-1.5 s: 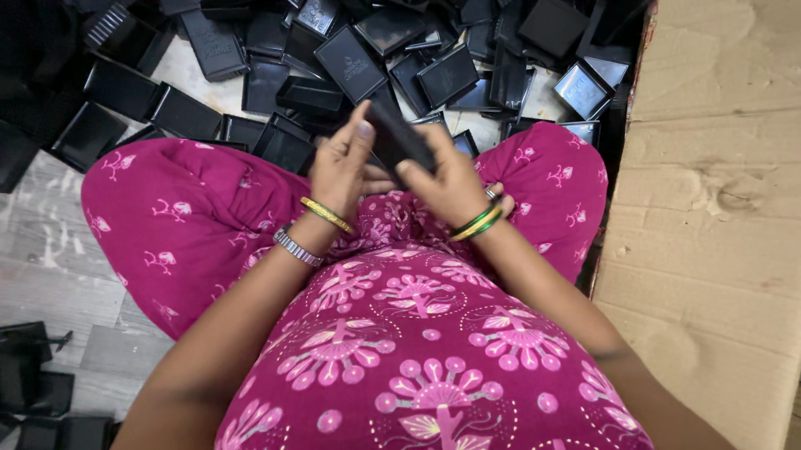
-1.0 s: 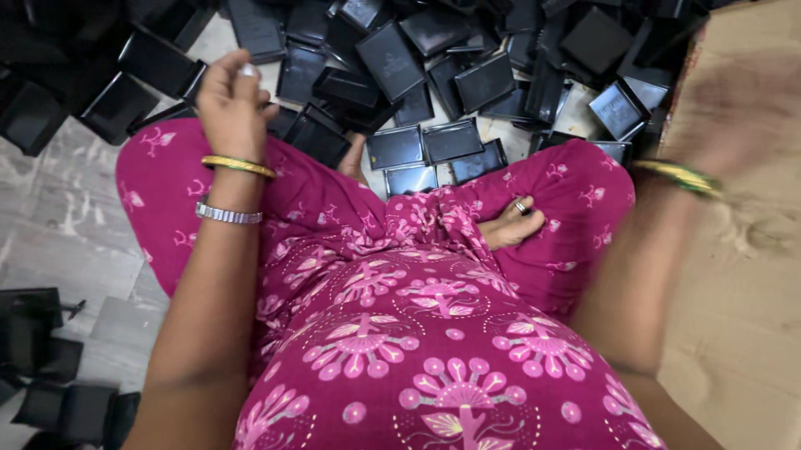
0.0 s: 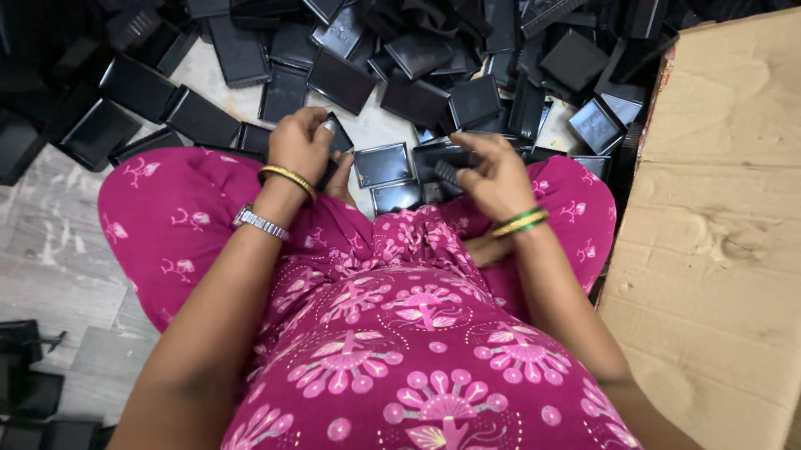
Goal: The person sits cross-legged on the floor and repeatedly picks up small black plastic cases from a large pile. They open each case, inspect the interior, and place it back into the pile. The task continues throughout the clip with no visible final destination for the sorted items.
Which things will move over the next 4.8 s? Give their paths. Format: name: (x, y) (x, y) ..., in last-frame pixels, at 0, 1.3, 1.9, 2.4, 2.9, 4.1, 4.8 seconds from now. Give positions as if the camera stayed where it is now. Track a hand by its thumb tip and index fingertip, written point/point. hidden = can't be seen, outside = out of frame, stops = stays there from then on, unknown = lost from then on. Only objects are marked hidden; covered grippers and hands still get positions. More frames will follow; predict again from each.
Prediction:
black plastic case half: (333, 140) (403, 134) (428, 166) (547, 115) hidden hidden hidden
ribbed black case half: (444, 165) (435, 125) (436, 166) (545, 112) hidden hidden hidden
black plastic case half: hidden hidden hidden hidden hidden (335, 148) (350, 132)
glossy black case half: (382, 164) (382, 164) (382, 164) (382, 164) (382, 164) (382, 165) (413, 133)
left hand: (330, 127)/(326, 116) (402, 122)/(392, 99) (428, 171)/(409, 117) (356, 122)/(356, 94) (318, 113)/(318, 100) (306, 125)/(317, 111) (325, 109)/(335, 95)
right hand: (462, 175)/(454, 140) (441, 155)/(447, 122) (430, 197)/(435, 145) (558, 156)/(568, 152) (452, 123)/(443, 116) (401, 190)/(396, 134) (430, 51)/(431, 43)

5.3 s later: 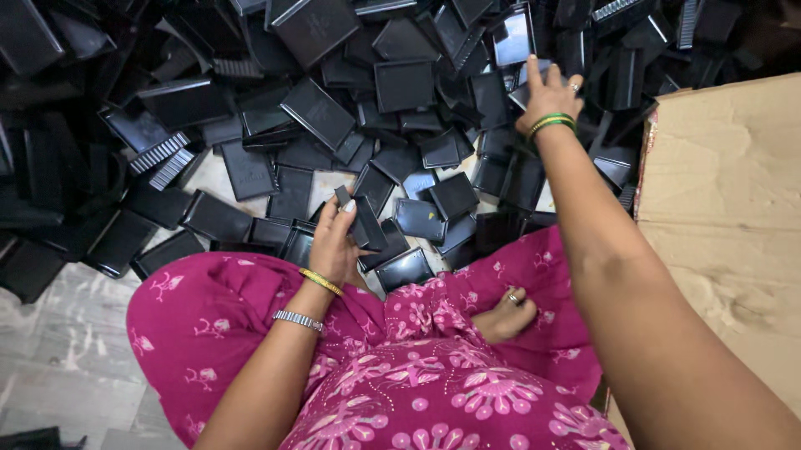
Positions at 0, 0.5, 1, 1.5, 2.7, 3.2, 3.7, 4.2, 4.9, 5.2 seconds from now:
black plastic case half: (360, 221) (377, 227) (381, 255) (419, 263) hidden hidden hidden hidden hidden hidden
ribbed black case half: hidden (478, 152) (409, 246) (427, 264) hidden hidden hidden hidden hidden hidden
black plastic case half: hidden hidden hidden hidden (391, 243) (366, 237) (375, 246) (396, 247) (432, 286) outside
ribbed black case half: hidden hidden (487, 163) (487, 163) (487, 163) (487, 163) (490, 153) (419, 243) (439, 288) outside
left hand: (348, 209)/(351, 188) (359, 218)/(362, 191) (378, 250)/(376, 209) (420, 270)/(411, 221) (381, 244)/(392, 241) (333, 215)/(371, 203) (347, 222)/(369, 204) (398, 247)/(385, 203) (411, 259)/(419, 243) (387, 236)/(388, 214)
right hand: (519, 119)/(529, 48) (479, 177)/(484, 148) (416, 272)/(426, 249) (439, 273)/(432, 233) (461, 231)/(474, 220) (445, 184)/(456, 181) (472, 171)/(488, 153) (442, 275)/(425, 232) (467, 296)/(456, 279) (772, 254)/(760, 231)

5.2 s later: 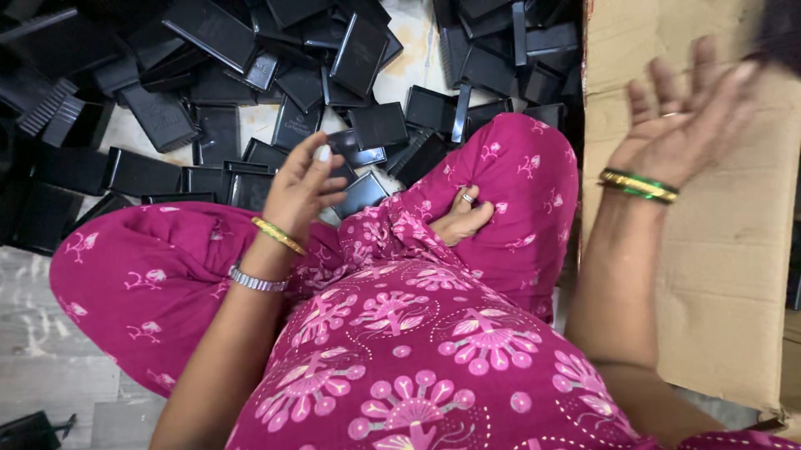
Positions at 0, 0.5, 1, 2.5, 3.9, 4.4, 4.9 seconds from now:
black plastic case half: hidden hidden (326, 172) (345, 165) (360, 198) (366, 208) (370, 200)
ribbed black case half: (419, 157) (405, 156) (360, 167) (357, 161) (385, 194) (392, 194) (381, 200)
left hand: (325, 154)/(325, 135) (347, 169)/(345, 155) (354, 165)/(355, 145) (356, 177)/(326, 125) (373, 215)/(343, 153) (373, 226)/(351, 164) (374, 207)/(349, 158)
right hand: (703, 77)/(694, 62) (422, 143)/(412, 132) (366, 204)/(368, 162) (365, 206)/(359, 140) (397, 201)/(383, 162) (404, 195)/(384, 172) (392, 209)/(378, 173)

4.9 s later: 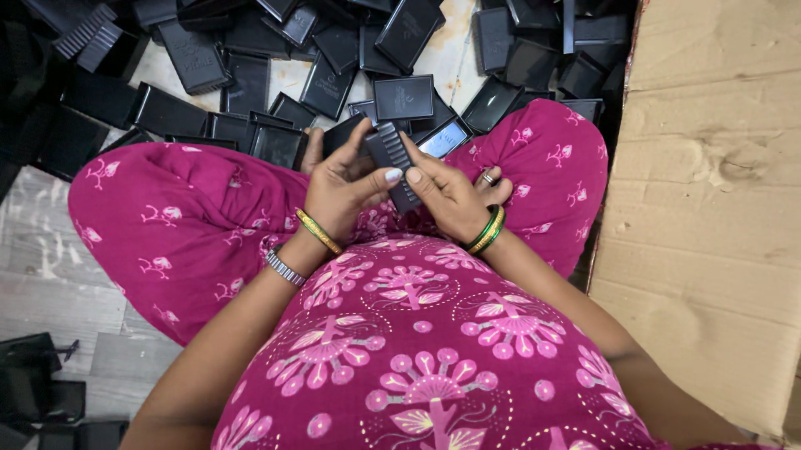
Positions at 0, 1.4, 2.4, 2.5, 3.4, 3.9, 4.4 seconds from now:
black plastic case half: (388, 166) (394, 145) hidden hidden hidden hidden hidden
ribbed black case half: (399, 165) (404, 140) hidden hidden hidden hidden hidden
ribbed black case half: (492, 40) (492, 40) (492, 40) (492, 40) (492, 40) (471, 38) (380, 104)
left hand: (391, 174)/(372, 121) (396, 162)/(375, 108) (351, 123)/(353, 108) (359, 131)/(361, 117) (351, 109)/(329, 74) (350, 112)/(334, 76) (364, 123)/(346, 82)
right hand: (409, 177)/(399, 140) (411, 162)/(409, 130) (710, 42)/(726, 29) (521, 96)/(525, 78) (401, 78)/(405, 90) (454, 82)/(472, 42) (409, 138)/(390, 99)

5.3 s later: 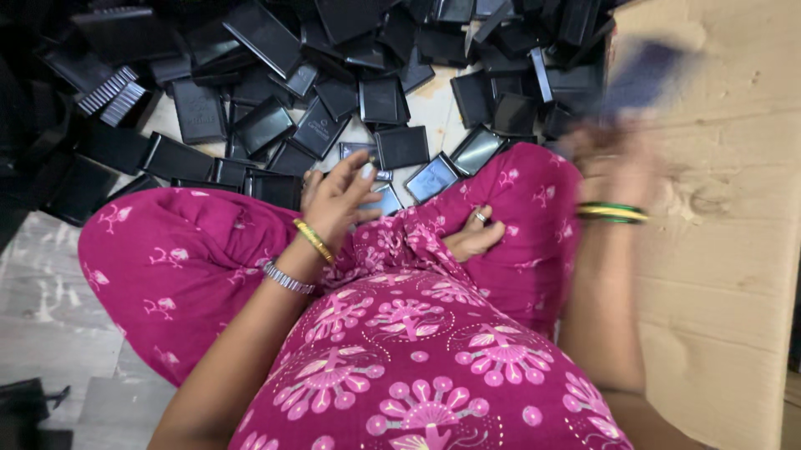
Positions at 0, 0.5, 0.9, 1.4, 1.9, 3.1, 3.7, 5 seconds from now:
black plastic case half: hidden (353, 176) (357, 171) (315, 181) (318, 175) (363, 178) (572, 85) hidden
ribbed black case half: hidden hidden hidden hidden (438, 124) (372, 173) (572, 85) hidden
left hand: (365, 173)/(368, 158) (338, 173)/(343, 163) (354, 168)/(357, 152) (260, 153)/(325, 150) (312, 164)/(314, 151) (380, 206)/(352, 141) (343, 167)/(340, 148) (290, 133)/(316, 142)
right hand: (648, 107)/(622, 114) (409, 165)/(402, 112) (362, 199)/(365, 141) (420, 94)/(408, 41) (440, 133)/(458, 111) (386, 202)/(375, 168) (581, 120)/(573, 121) (207, 31)/(181, 12)

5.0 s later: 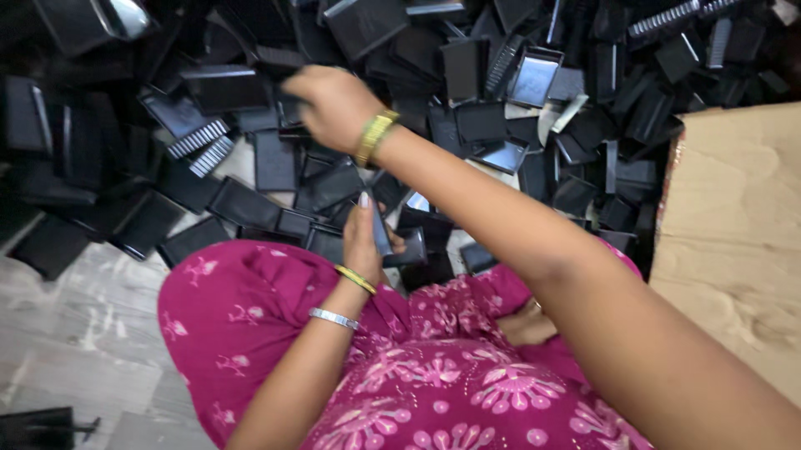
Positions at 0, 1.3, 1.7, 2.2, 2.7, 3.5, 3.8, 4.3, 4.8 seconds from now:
black plastic case half: (378, 225) (408, 234) (417, 254) (444, 261) hidden hidden hidden hidden hidden
ribbed black case half: hidden (435, 210) (448, 235) (449, 260) hidden hidden hidden hidden hidden
black plastic case half: hidden hidden hidden hidden (433, 242) (381, 231) (393, 232) (411, 252) (426, 259)
ribbed black case half: hidden hidden hidden hidden hidden hidden (433, 174) (426, 241) (435, 252)
left hand: (361, 199)/(380, 206) (399, 216)/(402, 183) (425, 263)/(413, 212) (418, 241)/(426, 225) (405, 231)/(411, 215) (355, 211)/(383, 196) (379, 219)/(374, 193) (413, 250)/(393, 206) (434, 264)/(413, 218)
right hand: (307, 104)/(287, 86) (454, 218)/(450, 189) (450, 272)/(446, 224) (457, 286)/(445, 275) outside (414, 192)/(427, 178) (446, 191)/(452, 172) (445, 264)/(439, 238) (450, 279)/(444, 244)

